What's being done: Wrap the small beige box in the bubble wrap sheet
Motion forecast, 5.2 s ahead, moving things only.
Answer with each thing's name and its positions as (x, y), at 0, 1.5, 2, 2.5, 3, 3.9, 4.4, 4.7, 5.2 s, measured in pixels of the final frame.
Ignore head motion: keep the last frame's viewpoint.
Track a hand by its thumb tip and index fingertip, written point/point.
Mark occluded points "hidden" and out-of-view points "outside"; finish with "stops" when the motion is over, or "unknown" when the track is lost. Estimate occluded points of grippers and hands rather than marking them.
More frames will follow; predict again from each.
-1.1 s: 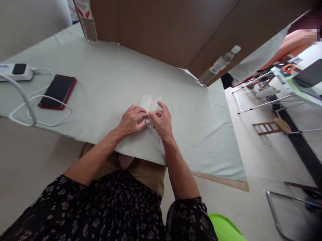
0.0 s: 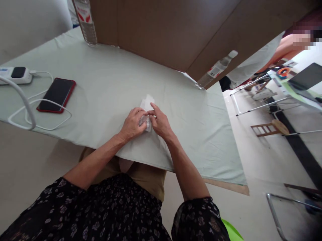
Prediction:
translucent bubble wrap sheet: (147, 112) (143, 124) (145, 121) (145, 122) (144, 123) (144, 125) (142, 125) (141, 125) (144, 124)
left hand: (143, 122)/(148, 117) (142, 123)/(143, 117) (147, 122)/(147, 115) (145, 121)/(144, 112) (145, 123)/(143, 112) (143, 123)/(143, 111) (143, 119)/(143, 112) (142, 120)/(144, 114) (139, 127)/(142, 109)
right hand: (151, 116)/(149, 104) (145, 127)/(141, 120) (148, 117)/(146, 119) (147, 120)/(148, 113) (142, 126)/(142, 122) (145, 115)/(144, 110) (146, 118)/(143, 119) (144, 130)/(141, 129) (142, 134)/(148, 112)

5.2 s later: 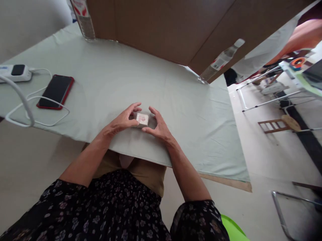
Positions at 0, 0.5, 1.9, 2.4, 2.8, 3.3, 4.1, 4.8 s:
translucent bubble wrap sheet: (143, 120) (143, 116) (144, 114) (147, 111) (146, 111) (146, 106) (146, 105) (146, 108)
left hand: (138, 123)/(140, 104) (139, 121)/(141, 100) (144, 117)/(141, 102) (143, 120)/(144, 108) (143, 119)/(144, 108) (141, 118)/(143, 106) (139, 112)/(139, 110) (128, 108)/(128, 102)
right hand: (141, 130)/(147, 107) (140, 122)/(145, 105) (147, 100)/(145, 104) (153, 89)/(149, 94) (148, 97)/(148, 96) (149, 83)/(149, 89) (143, 108)/(147, 108) (163, 110)/(163, 110)

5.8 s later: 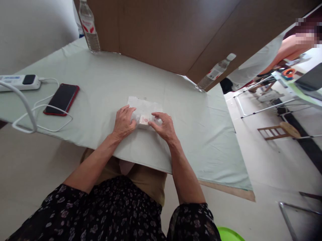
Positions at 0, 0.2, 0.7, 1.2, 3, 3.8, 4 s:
small beige box with red logo: (144, 121) (144, 121) (144, 123) (173, 118) (177, 122) (177, 122) hidden
translucent bubble wrap sheet: (144, 113) (145, 116) (146, 122) (145, 119) stops
left hand: (132, 120)/(136, 109) (135, 118)/(136, 107) (135, 121)/(138, 118) (134, 127)/(140, 121) (138, 127)/(138, 122) (137, 127)/(138, 121) unknown
right hand: (148, 121)/(150, 115) (148, 127)/(147, 126) (149, 124)/(149, 122) (169, 122)/(172, 113) (149, 135)/(140, 136) unknown

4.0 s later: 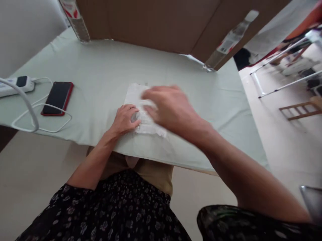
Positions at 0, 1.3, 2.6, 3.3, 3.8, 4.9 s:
translucent bubble wrap sheet: (143, 110) (143, 110) (144, 99) (145, 103) stops

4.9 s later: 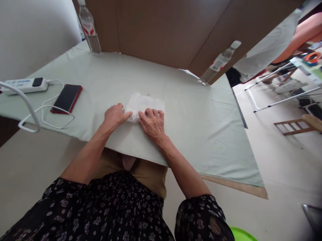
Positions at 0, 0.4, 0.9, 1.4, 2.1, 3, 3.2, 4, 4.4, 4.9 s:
small beige box with red logo: (142, 118) (144, 118) (146, 118) (148, 118) (150, 120) (147, 120) (149, 120) (148, 119) (147, 120) (144, 120)
translucent bubble wrap sheet: (144, 108) (146, 109) (151, 108) (151, 108) (153, 112) (148, 110) (148, 109) (148, 109) (147, 115) (146, 118)
left hand: (131, 112)/(124, 111) (131, 113)/(127, 114) (141, 114)/(144, 115) (145, 116)/(146, 114) (145, 116)/(146, 113) (145, 115)/(146, 108) (145, 116)/(147, 108) (146, 117)/(149, 112) (147, 118)/(142, 104) (145, 119)/(145, 113)
right hand: (139, 119)/(139, 114) (139, 119)/(139, 115) (145, 120)/(143, 116) (154, 117)/(150, 116) (156, 116)/(165, 108) (149, 116)/(147, 105) (152, 114)/(151, 104) (150, 103)/(152, 106) (148, 113)/(146, 115) (145, 119)/(145, 114)

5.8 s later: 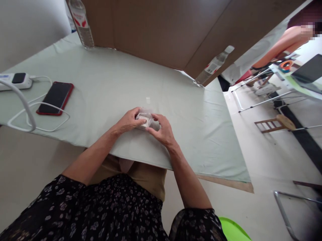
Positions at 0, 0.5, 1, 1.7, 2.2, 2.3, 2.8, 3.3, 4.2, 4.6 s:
left hand: (145, 120)/(146, 115) (142, 118)/(139, 112) (143, 119)/(142, 117) (142, 119)/(143, 119) (142, 119)/(142, 115) (143, 119)/(142, 111) (143, 118)/(143, 116) (143, 120)/(143, 112) (140, 112)/(142, 107) (136, 108)/(137, 104)
right hand: (145, 127)/(149, 115) (141, 128)/(144, 115) (141, 129)/(141, 117) (151, 112)/(153, 105) (147, 122)/(147, 119) (144, 128)/(145, 119) (143, 123)/(144, 119) (144, 119)/(143, 119) (143, 112)/(141, 112) (151, 115)/(151, 110)

